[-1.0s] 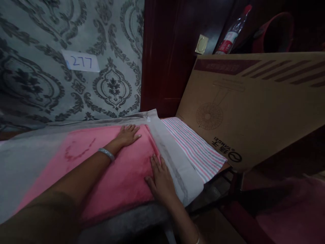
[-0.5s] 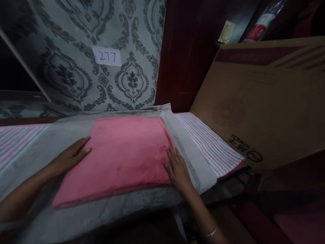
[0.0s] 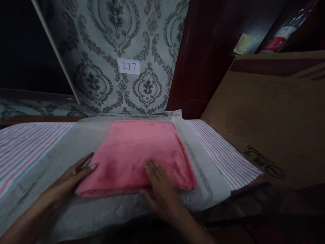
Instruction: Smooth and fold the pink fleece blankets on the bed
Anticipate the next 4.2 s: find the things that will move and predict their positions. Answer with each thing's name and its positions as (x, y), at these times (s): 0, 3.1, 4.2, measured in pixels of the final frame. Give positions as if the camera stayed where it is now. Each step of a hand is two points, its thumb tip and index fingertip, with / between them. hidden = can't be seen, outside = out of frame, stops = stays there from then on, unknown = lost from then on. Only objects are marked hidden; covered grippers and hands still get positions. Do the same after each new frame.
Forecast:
folded pink fleece blanket: (138, 156) outside hidden

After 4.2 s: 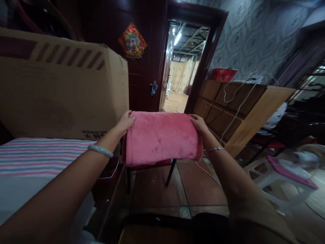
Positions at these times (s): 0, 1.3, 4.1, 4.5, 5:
folded pink fleece blanket: (162, 137) (163, 140) (166, 149) (164, 149) (164, 149)
left hand: (137, 117)/(135, 110) (155, 139)/(151, 119) (129, 141)/(128, 126) (147, 138)/(143, 119) (128, 154)/(126, 136)
right hand: (188, 117)/(187, 115) (167, 123)/(166, 116) unknown

